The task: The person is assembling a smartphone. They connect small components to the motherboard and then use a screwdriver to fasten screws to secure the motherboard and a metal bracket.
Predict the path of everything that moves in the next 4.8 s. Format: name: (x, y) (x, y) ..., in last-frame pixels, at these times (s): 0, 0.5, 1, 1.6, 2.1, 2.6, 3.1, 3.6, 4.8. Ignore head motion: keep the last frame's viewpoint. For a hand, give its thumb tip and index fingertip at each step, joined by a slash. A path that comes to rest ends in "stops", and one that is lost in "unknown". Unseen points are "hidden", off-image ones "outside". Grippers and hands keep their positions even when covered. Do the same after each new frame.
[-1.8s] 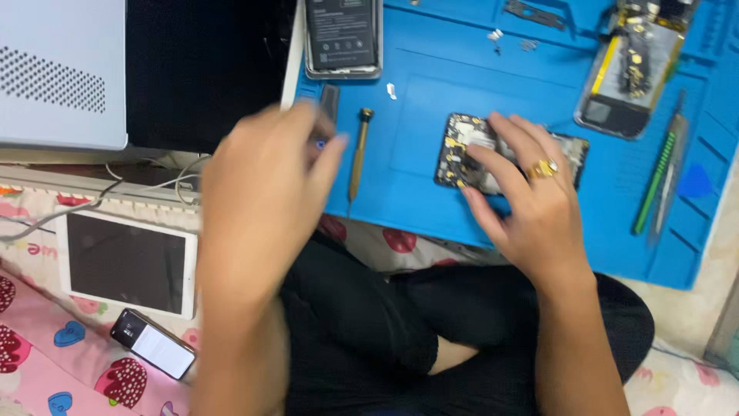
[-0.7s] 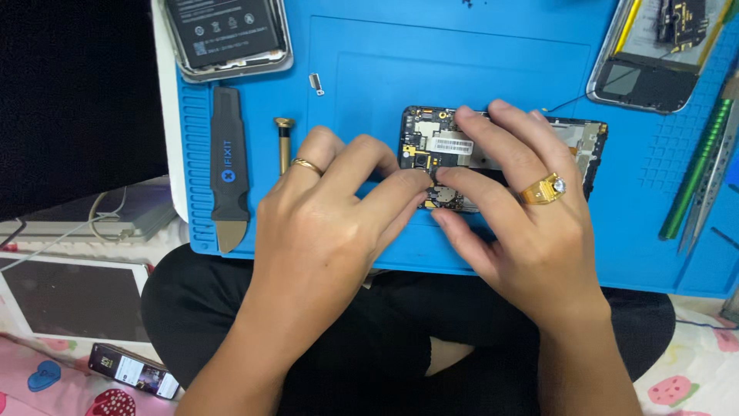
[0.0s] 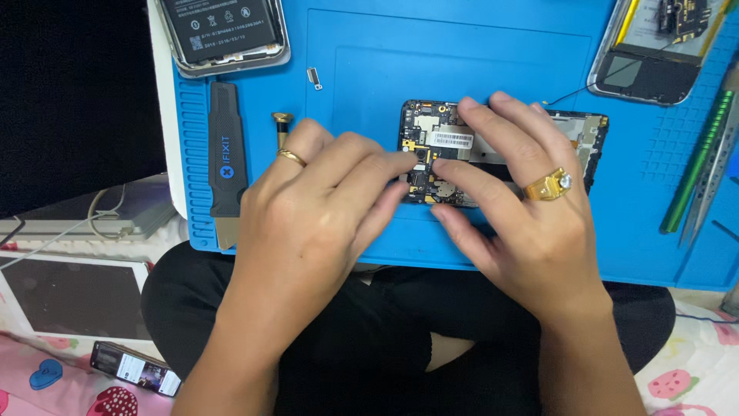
tiny black camera module: hidden hidden (453, 224) (405, 178) (408, 180) (415, 179) stops
left hand: (401, 174)/(403, 164) (389, 179)/(387, 187) (436, 225)/(434, 222) (386, 171)/(377, 174) (392, 171)/(381, 178) (399, 170)/(387, 181) stops
right hand: (432, 200)/(439, 163) (422, 185)/(427, 164) (464, 214)/(454, 218) (440, 186)/(425, 164) (437, 185)/(431, 171) (430, 190)/(431, 182) (433, 180)/(418, 176) (432, 187)/(438, 171) (434, 183)/(433, 177)

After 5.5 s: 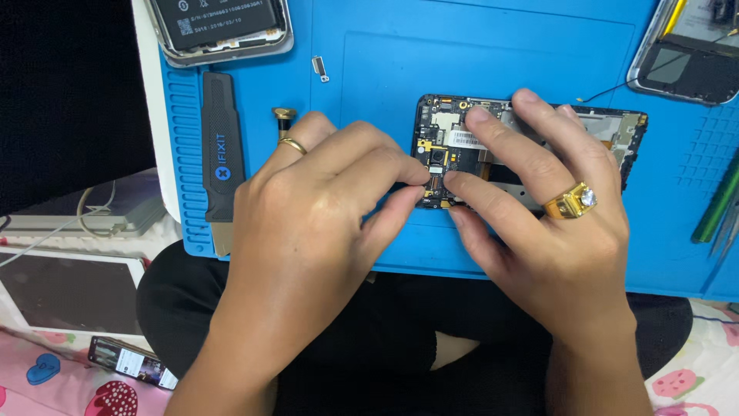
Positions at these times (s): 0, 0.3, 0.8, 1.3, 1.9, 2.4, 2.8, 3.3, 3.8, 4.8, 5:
left hand: (416, 178)/(409, 186) (415, 179)/(412, 185) (418, 176)/(415, 183) (418, 174)/(413, 179) (394, 192)/(412, 188) (393, 191)/(404, 184) (390, 201)/(403, 198) (404, 225)/(400, 217) (340, 47)/(353, 30) outside outside
right hand: (453, 185)/(451, 181) (451, 185)/(444, 185) (448, 186)/(445, 184) (448, 181)/(426, 177) (451, 197)/(466, 173) (456, 196)/(451, 181) (457, 196)/(446, 184) (455, 201)/(468, 208) (464, 208)/(449, 194) (567, 178)/(547, 174) (572, 171)/(549, 170)

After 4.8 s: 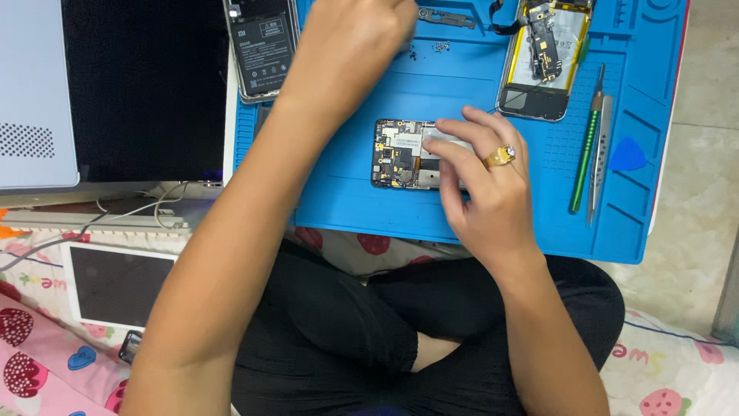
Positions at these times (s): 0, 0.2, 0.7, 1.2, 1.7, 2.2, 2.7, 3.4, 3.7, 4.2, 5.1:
open smartphone chassis with motherboard: (439, 156) (439, 156) (433, 144) (422, 137) (424, 132) (424, 132) (431, 134) (437, 140) stops
left hand: (386, 25)/(383, 32) (357, 65)/(354, 58) (365, 139)/(365, 138) (383, 154)/(384, 149) (388, 162)/(392, 159) (391, 169)/(403, 154) (383, 155)/(385, 158) (385, 159)/(382, 160) (385, 160)/(385, 160) (385, 161)/(378, 162) (384, 161)/(377, 162)
right hand: (447, 152)/(429, 144) (448, 147)/(430, 142) (406, 159)/(403, 131) (389, 164)/(401, 155) (391, 168)/(397, 160) (402, 162)/(406, 167) (404, 157)/(403, 155) (398, 161)/(399, 153) stops

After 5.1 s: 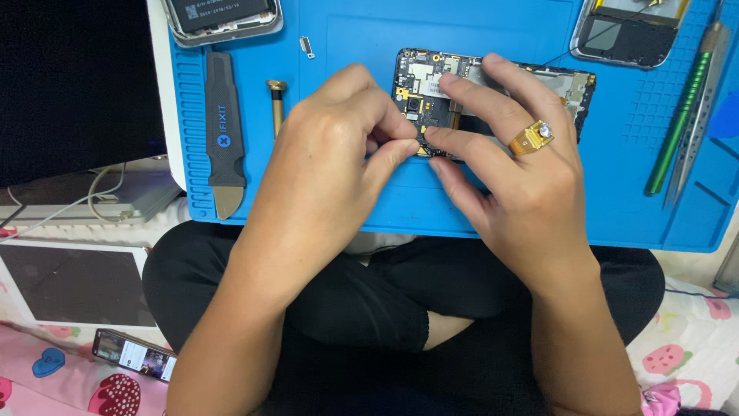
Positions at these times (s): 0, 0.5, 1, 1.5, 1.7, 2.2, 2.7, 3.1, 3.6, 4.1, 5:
tiny metal bracket: (419, 139) (420, 139) (419, 141) hidden hidden hidden hidden hidden hidden hidden (429, 173)
left hand: (413, 142)/(405, 146) (417, 142)/(401, 143) (415, 142)/(399, 144) (417, 149)/(408, 140) (402, 153)/(409, 142) (401, 141)/(393, 152) (402, 149)/(401, 150) (405, 151)/(406, 147) (400, 138)/(419, 142) (393, 152)/(385, 161) (424, 162)/(403, 175)
right hand: (432, 142)/(437, 135) (430, 144)/(435, 134) (430, 143)/(435, 135) (431, 143)/(433, 135) (430, 143)/(433, 132) (431, 143)/(437, 133) (434, 141)/(438, 134) (432, 140)/(437, 133) (434, 142)/(434, 131) (434, 143)/(438, 135) (436, 164)/(433, 173)

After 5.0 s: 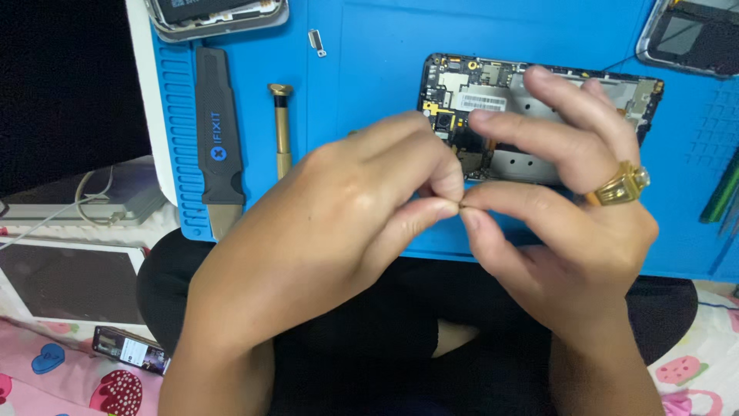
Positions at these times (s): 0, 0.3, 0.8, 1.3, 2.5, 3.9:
tiny metal bracket: (461, 206) (456, 193) hidden hidden (438, 170) (431, 170)
left hand: (457, 198)/(431, 210) (450, 180)/(434, 193) (433, 165)/(422, 182) (434, 162)/(421, 173) (425, 159)/(410, 164) (417, 171)/(409, 176)
right hand: (468, 194)/(462, 200) (462, 178)/(459, 187) (464, 163)/(472, 159) (464, 161)/(468, 159) (467, 170)/(454, 169) (464, 180)/(444, 166)

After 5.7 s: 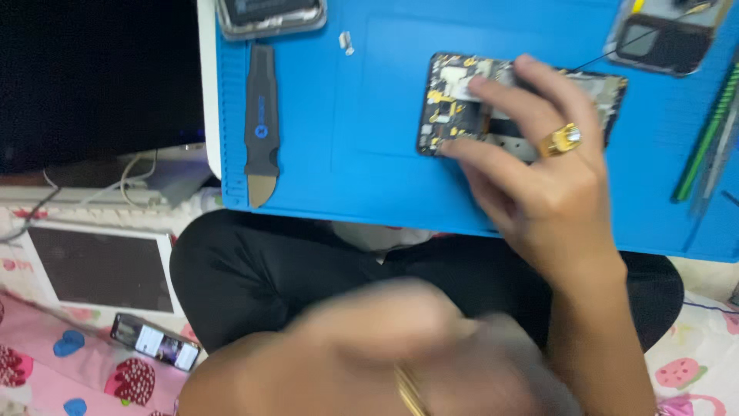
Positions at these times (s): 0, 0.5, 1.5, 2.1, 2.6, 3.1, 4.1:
gold precision screwdriver: (411, 395) (307, 41) outside outside (486, 29) (464, 75) (445, 68)
open smartphone chassis with motherboard: (520, 114) (522, 109) (522, 109) (522, 109) (535, 107) stops
left hand: (470, 327)/(452, 325) outside outside outside (501, 54)/outside (486, 101)/(465, 49) (477, 95)/(454, 25)
right hand: (467, 144)/(448, 143) (458, 143)/(452, 137) (475, 148)/(468, 130) (507, 136)/(499, 127) (526, 120)/(569, 88) (512, 128)/(528, 130) (472, 142)/(513, 93)

